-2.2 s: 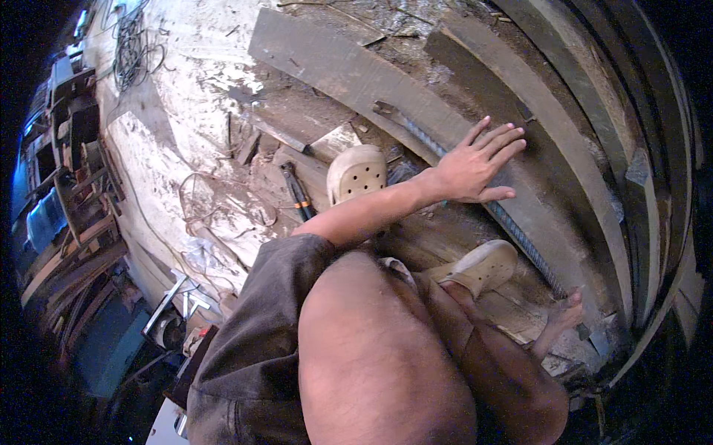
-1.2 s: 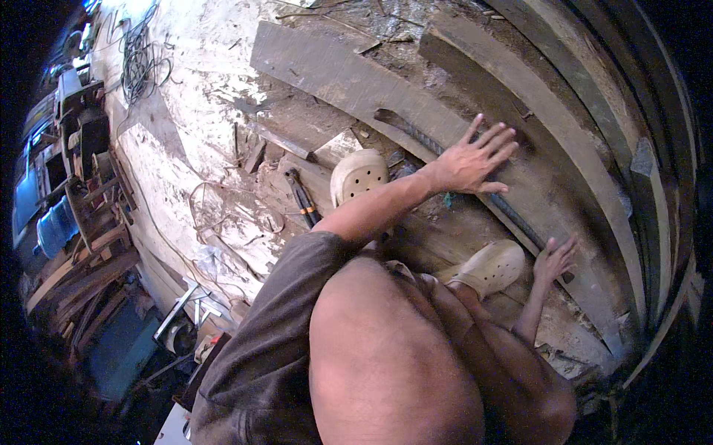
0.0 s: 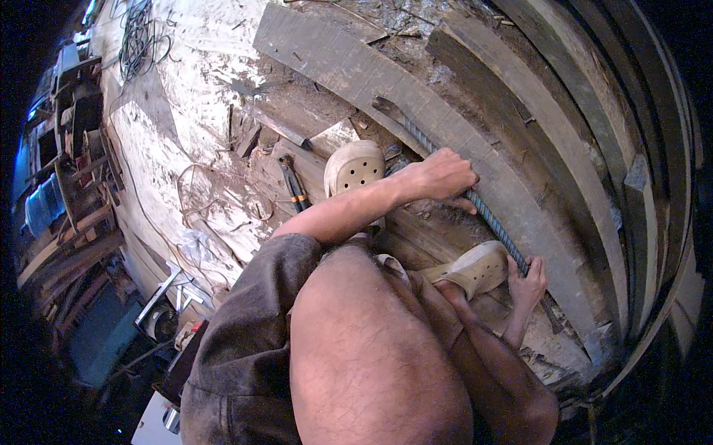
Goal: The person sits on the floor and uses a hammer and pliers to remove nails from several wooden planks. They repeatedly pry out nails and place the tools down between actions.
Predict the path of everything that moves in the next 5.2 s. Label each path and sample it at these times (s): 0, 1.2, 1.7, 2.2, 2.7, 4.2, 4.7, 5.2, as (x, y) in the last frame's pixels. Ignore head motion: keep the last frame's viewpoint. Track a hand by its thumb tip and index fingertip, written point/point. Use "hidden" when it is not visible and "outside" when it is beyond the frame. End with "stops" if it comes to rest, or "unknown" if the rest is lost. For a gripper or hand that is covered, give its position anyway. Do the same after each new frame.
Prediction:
blue rebar crowbar: (478, 204) (498, 191) (477, 182) (473, 197) (461, 209) (468, 207) (459, 204) (460, 219)
left hand: (472, 213)/(461, 182) (486, 207)/(476, 172) (460, 177)/(477, 158) (444, 163)/(444, 161) (445, 207)/(428, 171) (455, 210)/(430, 174) (450, 212)/(426, 176) (449, 223)/(431, 188)
right hand: (513, 257)/(530, 261) (540, 247)/(559, 249) (515, 232)/(533, 221) (513, 259)/(529, 258) (490, 269)/(503, 270) (500, 275)/(516, 274) (495, 279)/(509, 278) (488, 287)/(500, 281)

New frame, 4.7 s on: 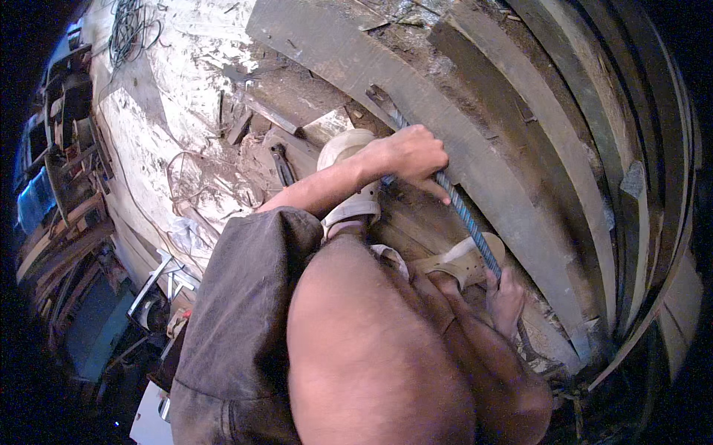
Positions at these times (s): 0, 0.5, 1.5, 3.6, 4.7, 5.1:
blue rebar crowbar: (455, 198) (454, 212) (445, 165) (463, 231) (475, 249) (462, 228)
left hand: (445, 207)/(423, 168) (443, 217)/(427, 181) (436, 191)/(418, 147) (456, 237)/(451, 211) (480, 246)/(482, 225) (474, 226)/(452, 205)
right hand: (487, 273)/(501, 273) (479, 281)/(492, 275) (475, 242)/(488, 241) unknown

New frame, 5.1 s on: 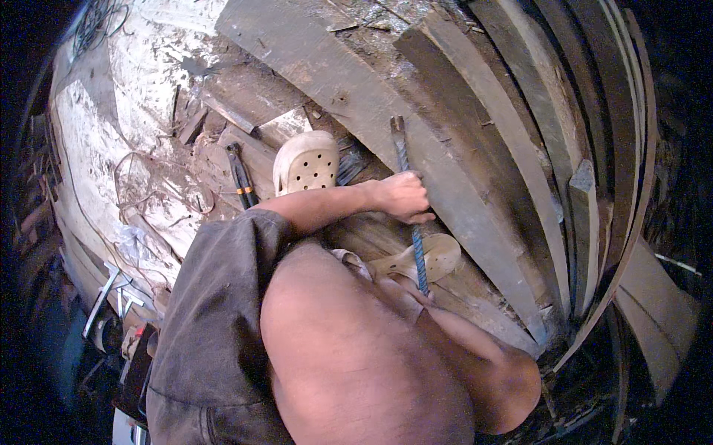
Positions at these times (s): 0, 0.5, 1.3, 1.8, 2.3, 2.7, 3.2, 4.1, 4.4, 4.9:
blue rebar crowbar: (416, 227) (427, 202) (401, 160) (410, 158) (404, 156) stops
black and orange pliers: (242, 179) (242, 179) (242, 179) (242, 179) (241, 176) (266, 57) (281, 28) (236, 37) (225, 46) (240, 24)
left hand: (428, 224)/(405, 204) (421, 211)/(414, 177) (231, 186)/(215, 192) (269, 220)/(244, 213) (258, 211)/(246, 209) (281, 95)/(281, 104) (209, 59)/(218, 72) (185, 58)/(213, 78) (137, 79)/(196, 42) (180, 23)/(267, 0)

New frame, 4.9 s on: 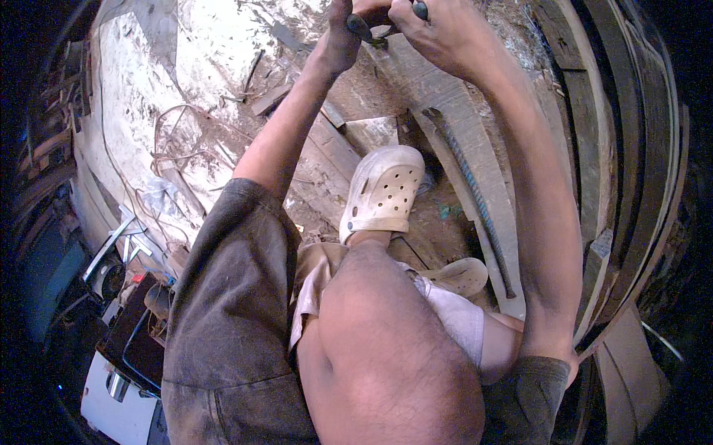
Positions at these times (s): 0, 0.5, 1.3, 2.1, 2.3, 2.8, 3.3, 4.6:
black and orange pliers: (381, 24) (389, 91) (379, 37) (389, 26) (367, 31) (374, 90) (392, 27) (384, 81)
left hand: outside/(410, 10) (406, 163)/(415, 112) (350, 112)/(340, 88) outside (339, 3)/outside (390, 157)/(403, 99) (414, 69)/(408, 18) (416, 104)/(399, 100)
right hand: (396, 4)/(416, 9) (403, 143)/(411, 133) (435, 5)/(445, 17) outside/(410, 5) (378, 4)/(363, 17) (380, 116)/(397, 111) (390, 9)/(411, 12) (372, 122)/(410, 82)

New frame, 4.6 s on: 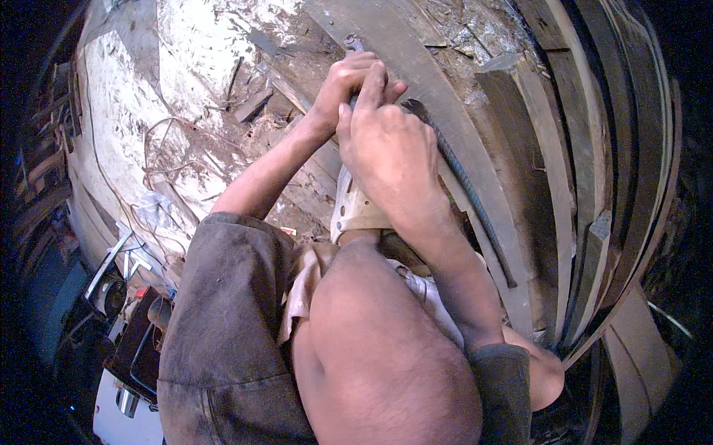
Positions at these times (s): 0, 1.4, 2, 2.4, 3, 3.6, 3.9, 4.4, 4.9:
black and orange pliers: (359, 76) (366, 90) (375, 76) (422, 37) outside outside (390, 21) outside (393, 14)
left hand: (393, 96)/(375, 93) (396, 135)/(389, 122) (386, 105)/(400, 89) (390, 133)/(390, 97) (391, 200)/(386, 197) (388, 196)/(384, 196) stops
right hand: (346, 118)/(383, 74) (364, 152)/(396, 109) (377, 124)/(409, 88) (424, 74)/(417, 71) (425, 26)/(434, 23) (424, 11)/outside (424, 17)/outside outside (426, 21)/(412, 4)

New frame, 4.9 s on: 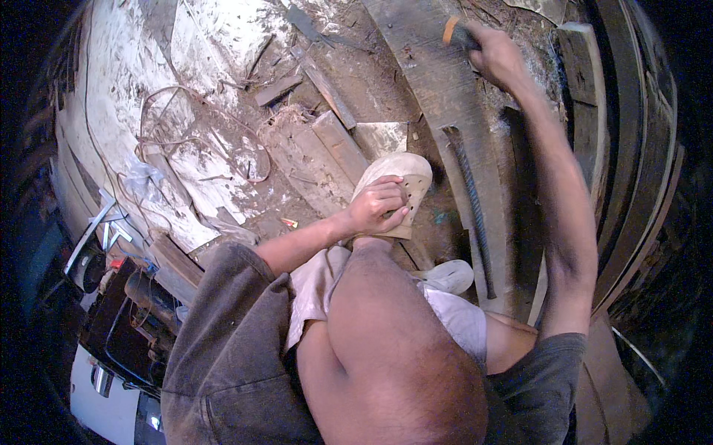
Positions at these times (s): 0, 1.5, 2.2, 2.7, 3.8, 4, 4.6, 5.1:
blue rebar crowbar: (477, 205) (477, 205) (477, 205) (477, 205) (463, 191) (461, 186) (475, 205) (477, 215)
black and orange pliers: (449, 31) (456, 2) (462, 9) (403, 87) (309, 164) (305, 164) (312, 177) (322, 193)
left hand: (404, 209)/(402, 209) (406, 208)/(398, 211) (405, 207)/(399, 208) (411, 226)/(406, 211) (316, 176)/(299, 159) (310, 175)/(295, 160) (376, 179)/(365, 146) (462, 236)/(466, 202)
right hand: (479, 49)/(470, 27) (477, 21)/(465, 2) (479, 26)/(471, 10) (433, 122)/(440, 93) (480, 256)/(488, 254) (474, 257)/(482, 257) (494, 294)/(502, 290) (496, 306)/(506, 299)

